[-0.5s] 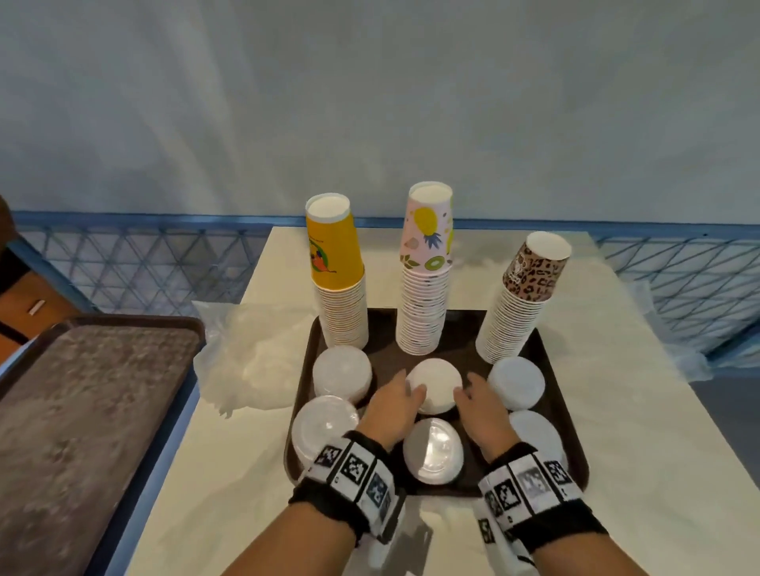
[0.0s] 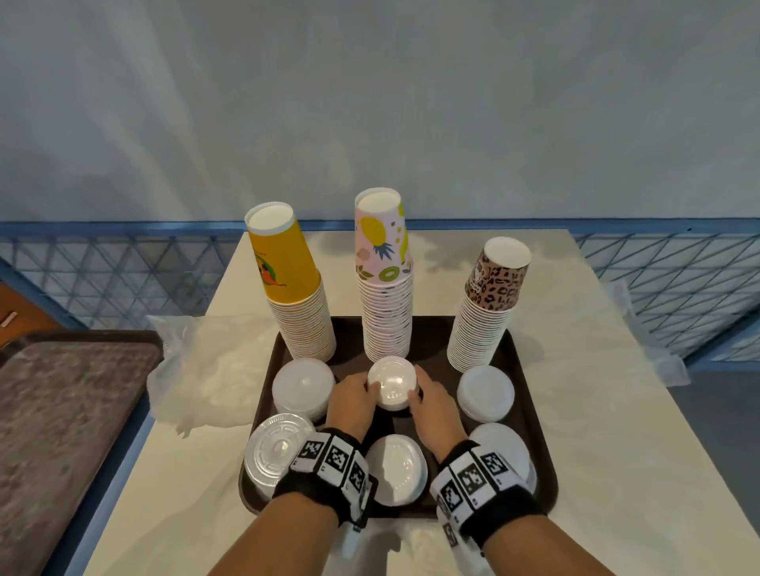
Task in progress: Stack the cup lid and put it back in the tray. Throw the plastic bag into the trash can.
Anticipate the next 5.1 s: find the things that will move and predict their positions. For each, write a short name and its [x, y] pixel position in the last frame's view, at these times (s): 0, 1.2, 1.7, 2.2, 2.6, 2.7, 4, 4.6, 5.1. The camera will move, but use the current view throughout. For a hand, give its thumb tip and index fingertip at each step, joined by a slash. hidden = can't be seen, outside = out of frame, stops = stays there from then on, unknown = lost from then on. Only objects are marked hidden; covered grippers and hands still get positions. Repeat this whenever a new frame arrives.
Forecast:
stack of translucent cup lids: [486, 393] [486, 393] [490, 378] stops
stack of translucent cup lids: [505, 453] [505, 453] [505, 453] [504, 465] [510, 469] stops
bunch of clear plastic bags: [629, 338] [629, 338] [629, 338] [629, 338] [629, 338] [629, 338] [629, 338] [601, 354] [647, 360]
left hand: [375, 378]/[377, 373] [501, 339]/[459, 300] [479, 385]/[467, 378] [485, 452]/[475, 426] [515, 509]/[483, 421] [504, 508]/[484, 418] [537, 414]/[539, 400] [542, 428]/[532, 422] [647, 394]/[614, 296]
right hand: [413, 386]/[415, 359] [494, 339]/[511, 295] [502, 380]/[507, 372] [514, 453]/[518, 448] [523, 446]/[516, 436] [523, 442]/[519, 443] [558, 366]/[551, 347] [561, 347]/[552, 352] [683, 373]/[675, 378]

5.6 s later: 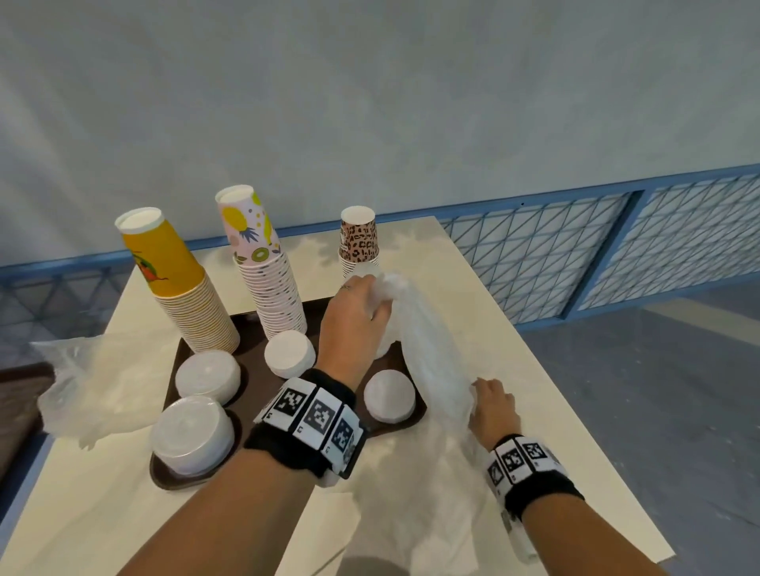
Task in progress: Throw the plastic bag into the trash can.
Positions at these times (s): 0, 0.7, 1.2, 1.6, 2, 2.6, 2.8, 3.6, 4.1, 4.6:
bunch of clear plastic bags: [425, 347] [426, 430] [307, 351] [259, 395] outside outside outside outside outside outside
clear plastic bag: [101, 386] [101, 386] [101, 386] [101, 386] [101, 386] [101, 386] [101, 386] hidden hidden [87, 375]
left hand: [387, 292]/[380, 278] [421, 341]/[435, 293] [305, 321]/[294, 275] [234, 357]/[220, 327] [173, 427]/[165, 336] outside outside outside outside outside
right hand: [470, 409]/[471, 383] [416, 322]/[408, 329] [408, 479]/[430, 444] [426, 386]/[422, 395] [142, 413]/[147, 424] outside/[154, 544] [167, 569]/[164, 559] outside outside [85, 419]/[105, 416]

